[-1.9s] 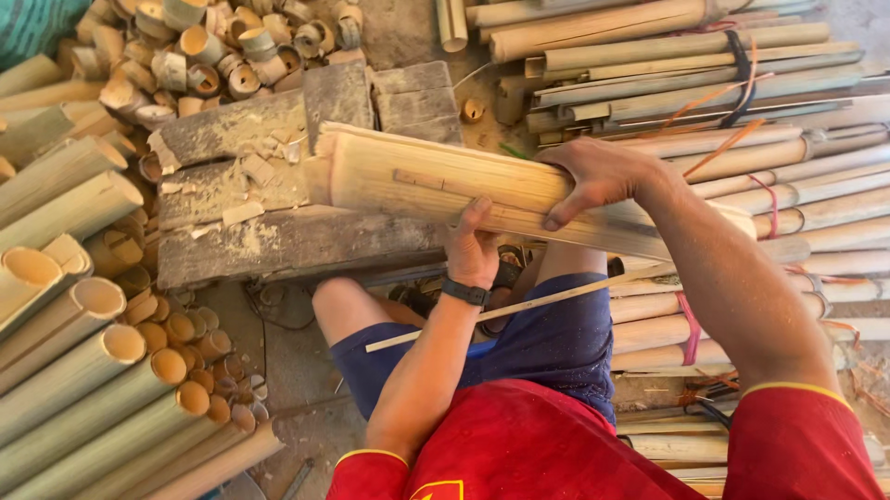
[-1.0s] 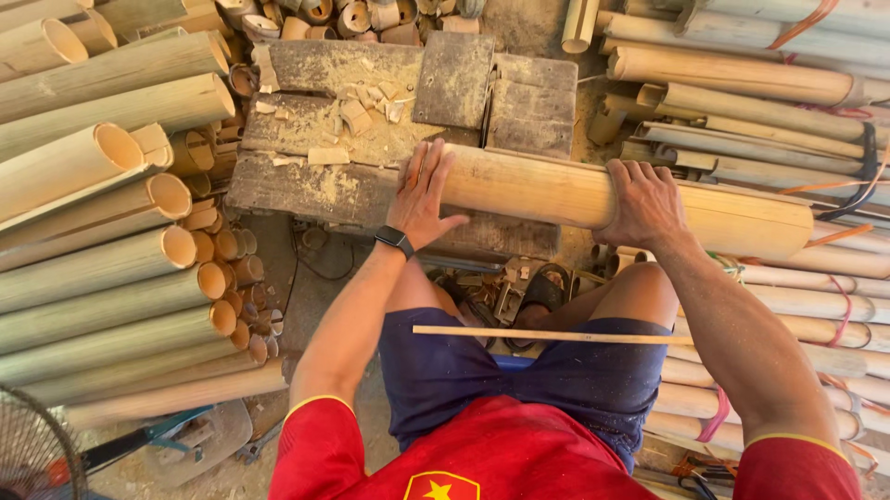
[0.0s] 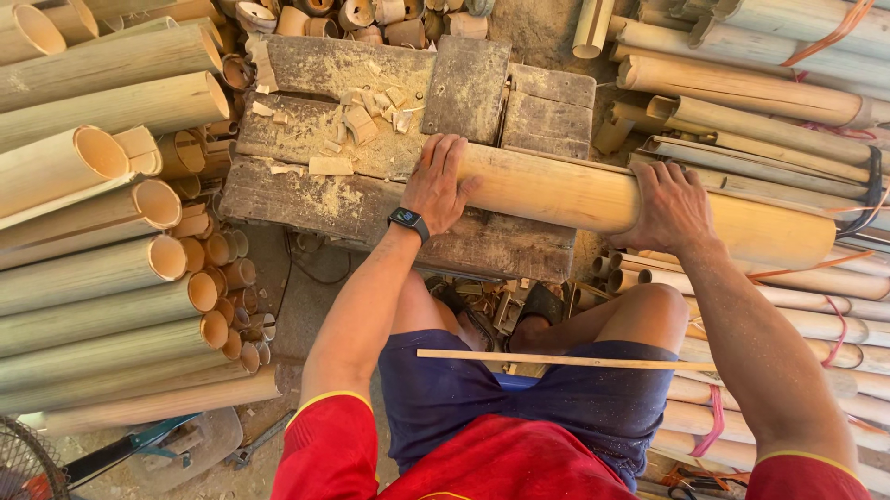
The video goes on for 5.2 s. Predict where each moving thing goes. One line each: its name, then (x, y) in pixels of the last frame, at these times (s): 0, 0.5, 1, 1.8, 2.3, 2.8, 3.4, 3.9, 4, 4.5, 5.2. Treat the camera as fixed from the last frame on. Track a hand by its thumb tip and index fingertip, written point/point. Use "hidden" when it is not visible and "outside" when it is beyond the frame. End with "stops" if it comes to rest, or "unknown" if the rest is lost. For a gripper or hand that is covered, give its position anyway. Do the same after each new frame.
wide pale bamboo tube: (633, 203) (639, 199) (640, 195) (640, 200) (642, 196) (640, 197) (643, 201) (641, 203) (639, 208) (687, 297) (600, 315)
short bamboo ring offcut: hidden hidden hidden hidden hidden hidden hidden hidden hidden (456, 275) outside
thin bamboo measuring stick: (667, 178) (681, 176) (684, 172) hidden hidden hidden hidden hidden hidden hidden (658, 278)
left hand: (480, 176)/(462, 137) (472, 128)/(464, 141) (466, 121)/(458, 142) (468, 135)/(465, 136) (473, 131)/(467, 143) (470, 144)/(467, 141) (473, 144)/(468, 138) (483, 134)/(463, 135) (486, 187)/(460, 146) (452, 254)/(482, 246) (516, 303)/(434, 254)
right hand: (612, 245)/(638, 167) (635, 242)/(655, 168) (632, 238)/(662, 157) (637, 245)/(667, 167) (634, 241)/(666, 159) (634, 240)/(667, 161) (637, 249)/(674, 175) (639, 240)/(655, 177) (638, 248)/(652, 175) (666, 337)/(672, 252) (608, 345)/(647, 267)

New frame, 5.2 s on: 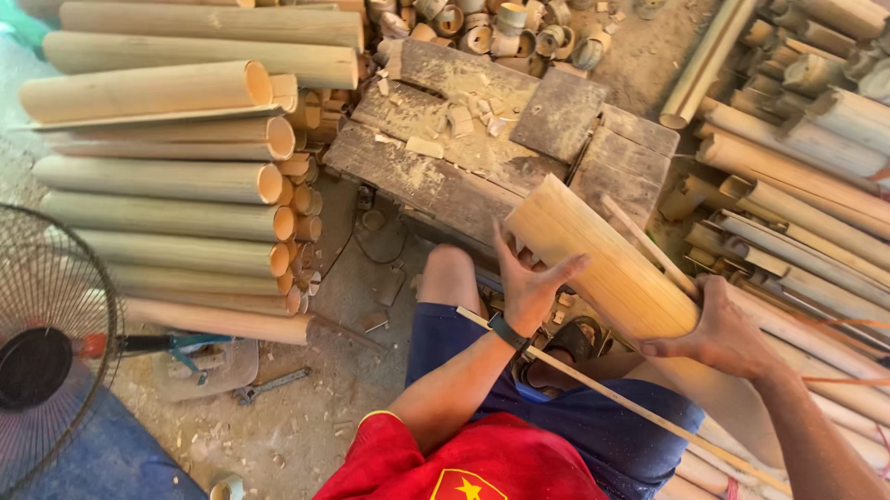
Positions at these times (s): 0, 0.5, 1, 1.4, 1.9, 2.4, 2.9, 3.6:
wide pale bamboo tube: (647, 312) (505, 219) hidden hidden hidden hidden hidden hidden
long split bamboo tube with reddish end: hidden hidden (796, 334) (796, 334) (796, 334) (796, 334) (809, 330) (887, 331)
thin bamboo measuring stick: (709, 299) (710, 317) (748, 342) (815, 413) (770, 419) (727, 311) (722, 303) (808, 340)
thin flat bamboo strip: (612, 396) (612, 396) (612, 396) (559, 430) (532, 463) hidden hidden (576, 487)
left hand: (575, 267)/(504, 225) (535, 264)/(532, 252) (541, 244)/(544, 215) (506, 405)/(516, 408) (444, 382)/(443, 381) (540, 373)/(539, 369) (533, 384)/(533, 376) (517, 387)/(522, 375)
right hand: (646, 349)/(700, 291) (669, 274)/(691, 285) (744, 339)/(747, 360) (795, 390)/(804, 416) (780, 378)/(760, 390) (746, 277)/(727, 293) (740, 275)/(728, 285) (806, 323)/(794, 325)

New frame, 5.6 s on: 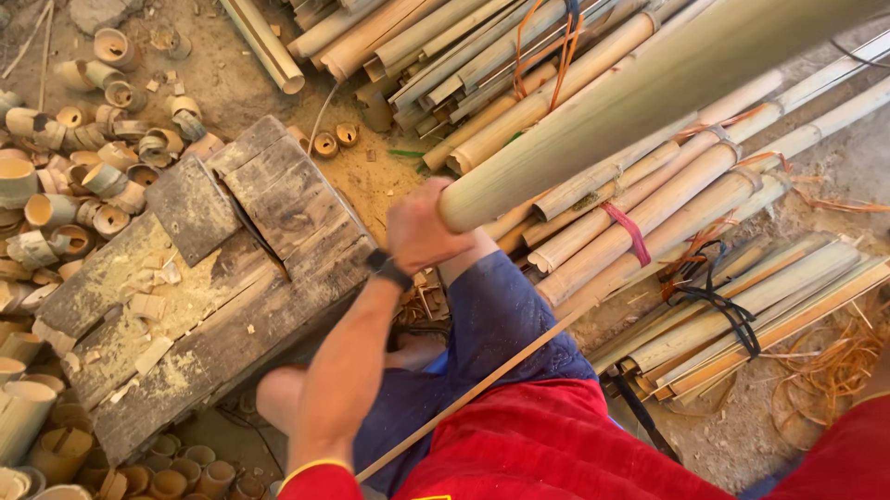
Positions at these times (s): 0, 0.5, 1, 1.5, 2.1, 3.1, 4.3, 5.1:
long split bamboo tube with reddish end: (654, 90) (436, 208) (421, 248) (422, 238) (491, 171) (476, 135) (475, 121) (467, 118)
thin bamboo measuring stick: hidden (455, 352) (454, 304) (410, 250) hidden hidden hidden hidden
left hand: (472, 231)/(450, 187) (331, 375)/(313, 336) (303, 411)/(293, 371) (269, 392)/(270, 380) (342, 279)/(315, 268) (373, 199)/(363, 182) (375, 202)/(355, 173) (362, 188)/(350, 171)

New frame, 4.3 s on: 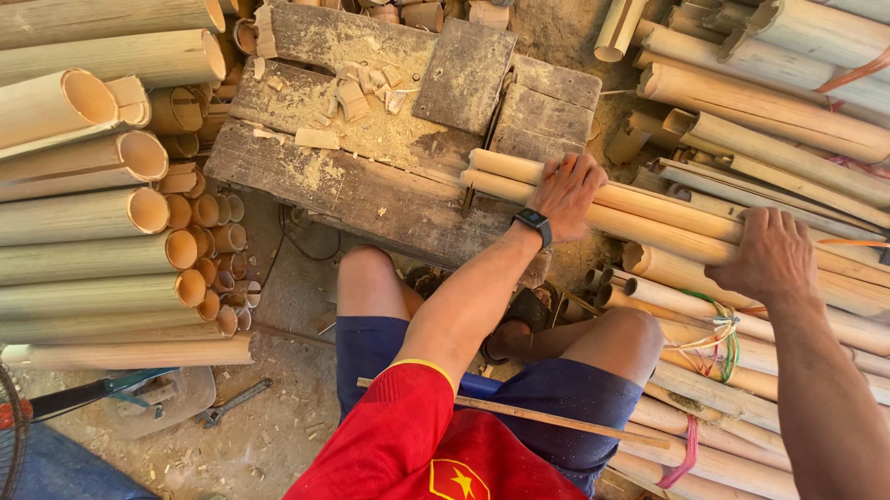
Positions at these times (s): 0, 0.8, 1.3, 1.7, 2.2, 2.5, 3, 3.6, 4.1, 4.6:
long split bamboo tube with reddish end: (695, 236) (695, 226) (695, 208) (696, 205) (692, 209) (685, 215) (690, 216) (691, 214) (699, 215) (700, 211)
left hand: (576, 215)/(597, 182) (583, 195)/(597, 176) (583, 193)/(594, 160) (585, 186)/(603, 155) (581, 197)/(598, 158) (578, 207)/(593, 169) (579, 212)/(590, 174) (578, 201)/(590, 170) (591, 208)/(600, 165) (591, 204)/(589, 170)
right hand: (699, 273)/(750, 218) (696, 259)/(747, 223) (697, 238)/(749, 216) (699, 238)/(749, 220) (700, 237)/(743, 220) (697, 241)/(741, 213) (697, 235)/(741, 222) (702, 226)/(744, 220) (712, 260)/(739, 204) (709, 253)/(738, 209)

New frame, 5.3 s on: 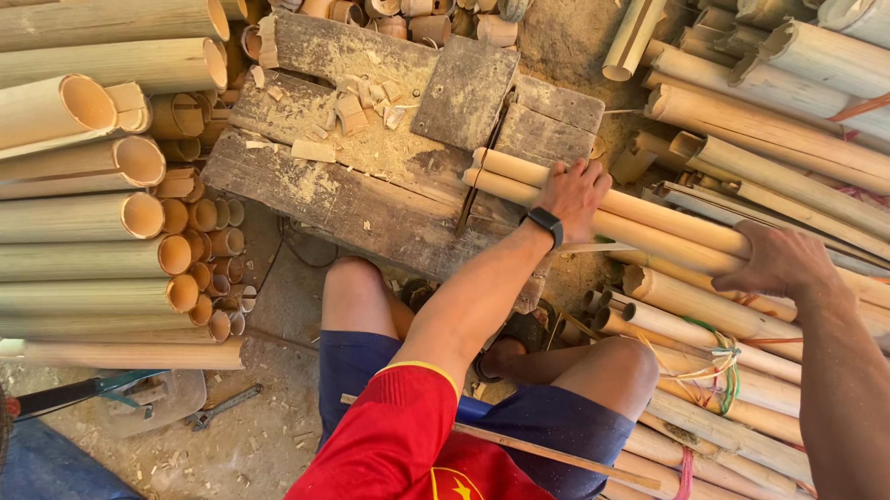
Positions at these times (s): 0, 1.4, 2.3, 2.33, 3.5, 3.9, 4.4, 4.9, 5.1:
long split bamboo tube with reddish end: (695, 242) (696, 246) (681, 322) (673, 330) (649, 421) (682, 353) (679, 281) (694, 243) (698, 262)
left hand: (576, 215)/(594, 185) (582, 225)/(596, 185) (550, 281)/(556, 217) (531, 282)/(535, 218) (551, 392)/(533, 276) (538, 322)/(507, 303) (578, 261)/(597, 218) (595, 231)/(607, 180) (591, 243)/(594, 184)
right hand: (717, 288)/(736, 241) (693, 257)/(727, 254) (692, 361)/(701, 307) (693, 376)/(698, 325) (665, 465)/(702, 419) (680, 409)/(727, 369) (681, 316)/(712, 269) (703, 287)/(730, 227) (708, 298)/(729, 236)

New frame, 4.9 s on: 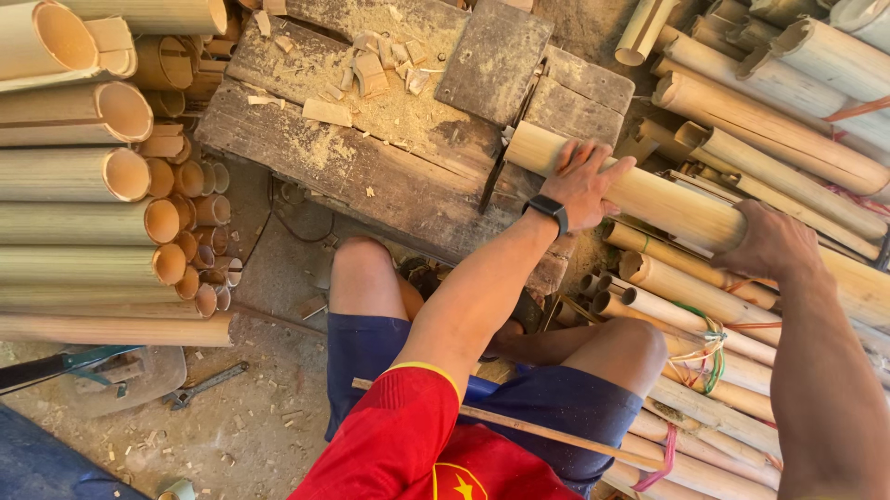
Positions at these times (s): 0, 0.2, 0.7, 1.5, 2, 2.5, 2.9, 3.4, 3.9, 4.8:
long split bamboo tube with reddish end: (709, 225) (715, 242) (676, 323) (683, 330) (715, 268) (710, 229) (719, 273) (712, 271) (419, 300) (554, 386)
left hand: (615, 212)/(630, 161) (615, 222)/(623, 163) (503, 216)/(522, 198) (570, 251)/(565, 214) (567, 184)/(568, 203) (564, 146)/(572, 176) (557, 218)/(493, 179) (671, 331)/(686, 246) (401, 278)/(374, 242) (448, 288)/(453, 277)
right hand: (712, 268)/(737, 212) (718, 278)/(737, 220) (684, 353)/(706, 304) (690, 353)/(742, 332) (708, 292)/(742, 260) (713, 260)/(741, 218) (719, 298)/(750, 252) (814, 401)/(884, 394) (633, 274)/(643, 261) (652, 219)/(647, 213)

